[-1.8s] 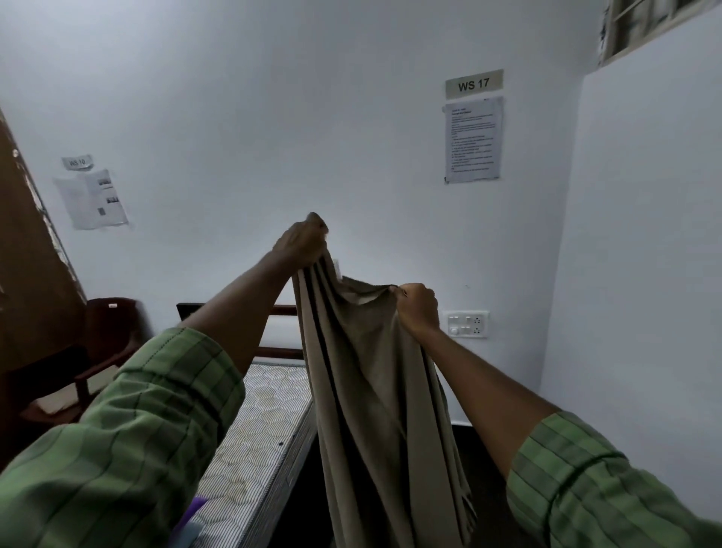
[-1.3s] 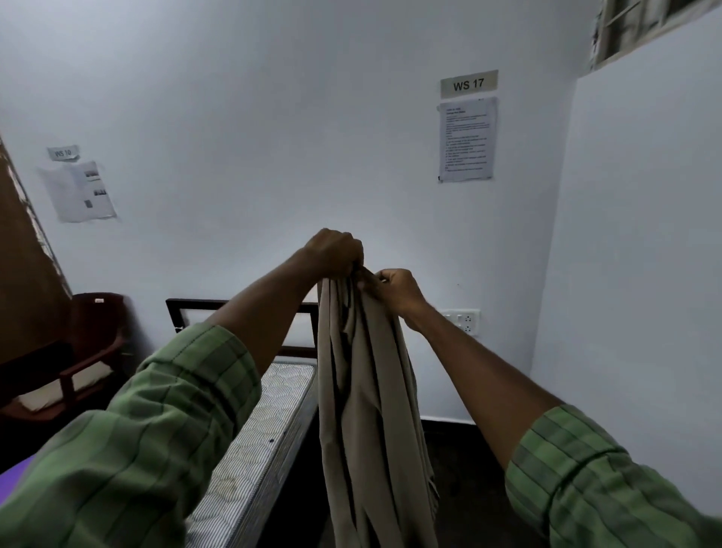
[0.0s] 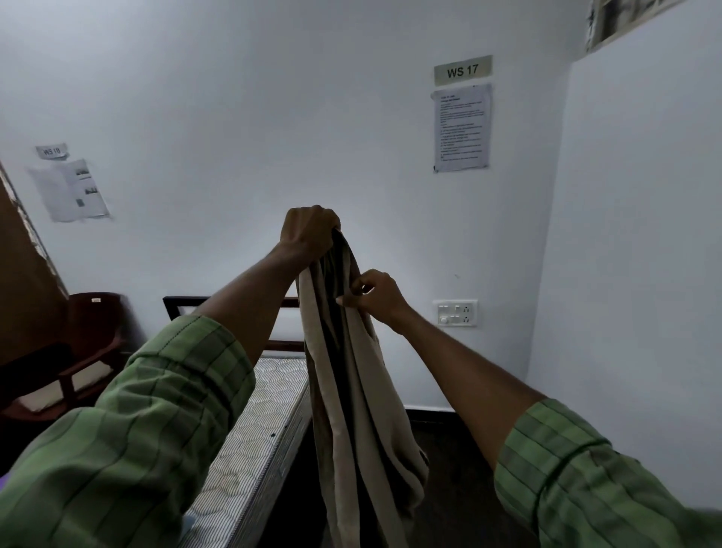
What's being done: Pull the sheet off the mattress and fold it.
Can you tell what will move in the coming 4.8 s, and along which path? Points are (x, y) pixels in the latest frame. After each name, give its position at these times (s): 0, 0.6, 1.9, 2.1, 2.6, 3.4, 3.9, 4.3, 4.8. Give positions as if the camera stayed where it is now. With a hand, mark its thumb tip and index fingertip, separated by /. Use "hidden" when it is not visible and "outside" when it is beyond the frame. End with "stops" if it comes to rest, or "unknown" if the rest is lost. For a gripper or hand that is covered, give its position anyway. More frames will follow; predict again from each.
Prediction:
beige bed sheet: (361, 401) (359, 403) (370, 397) (363, 391) (364, 406) (390, 427) (376, 416) (359, 403) (384, 417)
left hand: (322, 230)/(334, 230) (333, 240)/(342, 239) (324, 217)/(339, 213) (300, 228)/(307, 224) (286, 256)/(285, 252) (364, 313)/(359, 290) (330, 254)/(339, 253) (306, 286)/(306, 266) (373, 313)/(363, 298)
right hand: (336, 301)/(353, 297) (346, 273)/(352, 274) (352, 320)/(370, 337) (369, 325)/(396, 337) (380, 328)/(405, 337) (362, 301)/(363, 307) (355, 356)/(374, 345) (413, 318)/(403, 320) (373, 290)/(376, 300)

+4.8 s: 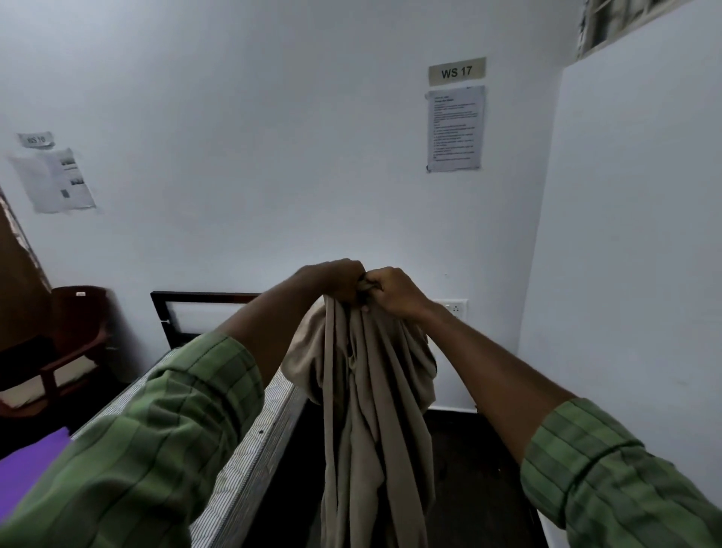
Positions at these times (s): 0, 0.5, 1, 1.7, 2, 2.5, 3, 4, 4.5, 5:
beige bed sheet: (372, 412) (371, 413) (347, 392) (376, 405) (370, 429) (364, 431) (361, 434) (350, 380) (341, 381) (347, 373)
left hand: (364, 310)/(354, 294) (366, 307)/(359, 300) (339, 240)/(327, 253) (332, 276)/(300, 288) (335, 270)/(330, 288) (352, 288)/(361, 295) (359, 313)/(351, 309) (290, 236)/(300, 239) (257, 234)/(283, 230) (223, 251)/(250, 243)
right hand: (364, 286)/(367, 297) (366, 290)/(394, 304) (417, 353)/(418, 361) (432, 281)/(439, 285) (367, 297)/(381, 297) (353, 306)/(351, 297) (359, 304)/(360, 295) (411, 326)/(408, 335) (441, 355)/(445, 360) (461, 287)/(451, 287)

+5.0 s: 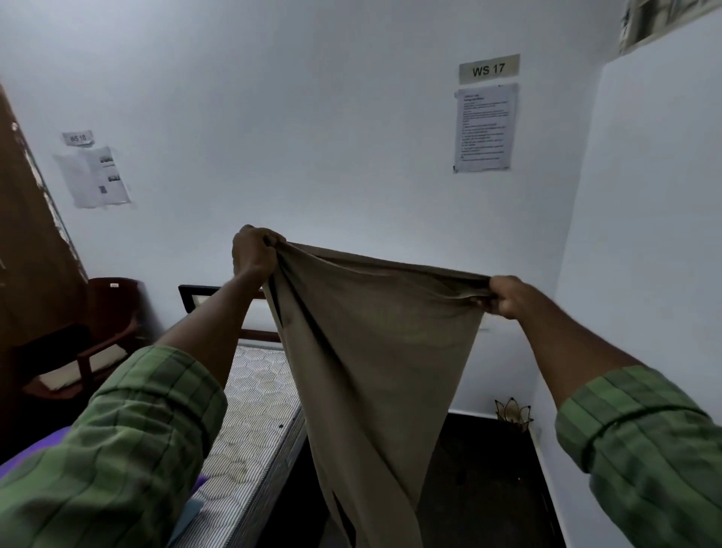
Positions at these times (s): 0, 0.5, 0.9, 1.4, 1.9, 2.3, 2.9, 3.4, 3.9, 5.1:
beige bed sheet: (372, 373) (387, 387) (376, 374) (368, 407) (379, 385) (374, 353) (372, 336) (362, 311) (357, 296) (268, 366)
left hand: (254, 250)/(279, 242) (295, 268)/(313, 270) (285, 259)/(281, 264) (363, 277)/(368, 278) (384, 294)/(384, 246) (348, 205)/(350, 206) (330, 199)/(331, 205) (341, 159)/(334, 156) (340, 132)/(345, 130) (154, 164)/(156, 166)
right hand: (489, 290)/(479, 290) (455, 298)/(461, 302) (449, 264)/(458, 277) (360, 294)/(353, 289) (393, 265)/(372, 262) (407, 249)/(403, 235) (395, 232)/(393, 221) (399, 176)/(400, 176) (395, 148)/(387, 146) (260, 167)/(253, 168)

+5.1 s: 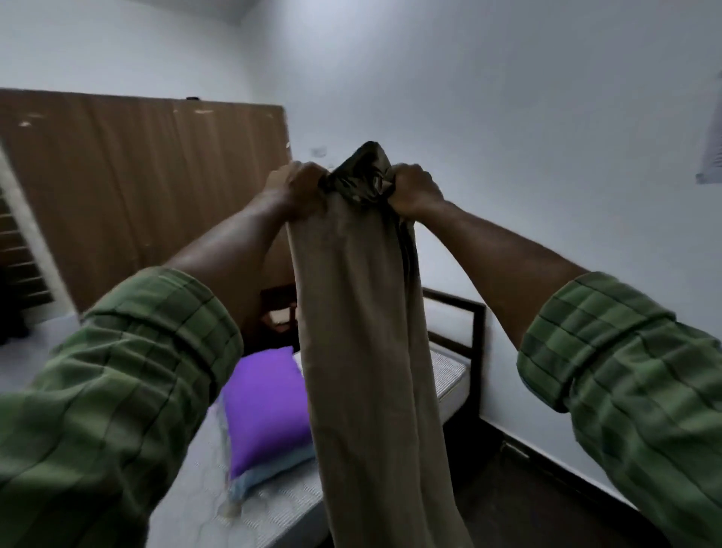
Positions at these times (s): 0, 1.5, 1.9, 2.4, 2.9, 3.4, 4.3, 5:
beige bed sheet: (367, 362) (60, 411) (77, 380) (84, 332) (111, 444) outside (163, 531) outside
left hand: (317, 193)/(318, 194) outside outside outside/(2, 191) outside/(11, 332) outside (156, 497)/(158, 495) outside/(141, 533)
right hand: (390, 196)/(385, 196) (88, 219)/(75, 217) (78, 244)/(68, 243) (76, 223)/(71, 209) (113, 315)/(113, 316) outside (158, 496)/(164, 490) (182, 545)/(181, 541)

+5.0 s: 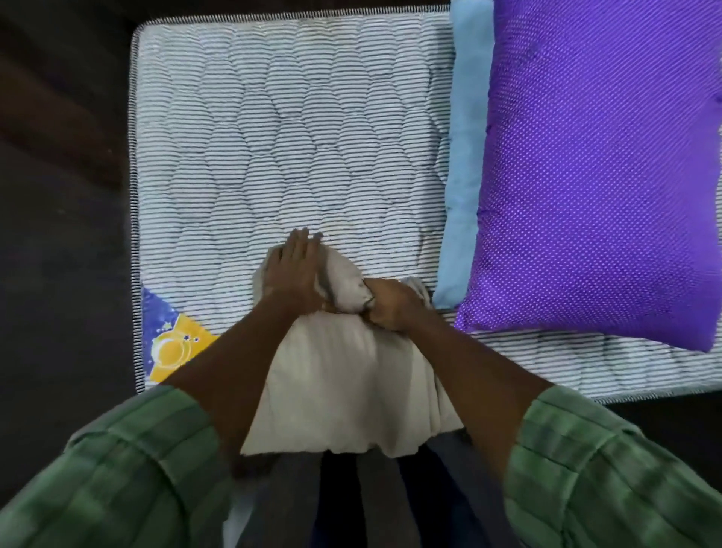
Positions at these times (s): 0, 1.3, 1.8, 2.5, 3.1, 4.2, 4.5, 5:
beige bed sheet: (344, 362) (329, 346) (332, 323) (334, 314) (338, 337) outside hidden hidden
left hand: (324, 299)/(313, 242) (292, 305)/(299, 258) (289, 255)/(291, 232) (322, 364)/(307, 343) (328, 336)/(321, 302) outside/(198, 512) unknown
right hand: (367, 314)/(365, 293) (364, 297)/(356, 243) (351, 236)/(343, 220) (385, 417)/(371, 391) (344, 332)/(363, 272) outside unknown

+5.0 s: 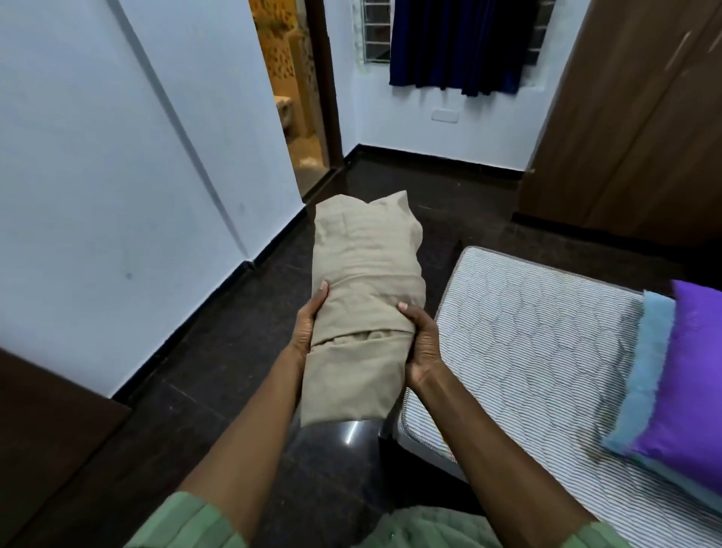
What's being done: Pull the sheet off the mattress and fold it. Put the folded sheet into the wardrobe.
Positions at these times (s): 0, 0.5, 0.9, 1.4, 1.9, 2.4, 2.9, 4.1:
beige bed sheet: (363, 307) (323, 242) (344, 193) (408, 131) (481, 95) (560, 73) (643, 61) (709, 81)
wooden wardrobe door: (592, 107) (592, 107) (592, 107) (592, 107) (592, 107) (592, 107) (592, 107) (635, 22)
left hand: (333, 285)/(355, 293) (300, 229)/(308, 234) (327, 181)/(335, 187) (406, 114)/(413, 126) (483, 75)/(487, 89) (565, 54)/(568, 65) (652, 35)/(647, 48) (687, 59)/(668, 61)
right hand: (393, 309)/(381, 301) (344, 218)/(339, 238) (358, 173)/(368, 176) (422, 119)/(432, 121) (500, 83)/(498, 92) (576, 62)/(577, 66) (662, 52)/(663, 57) outside/(721, 78)

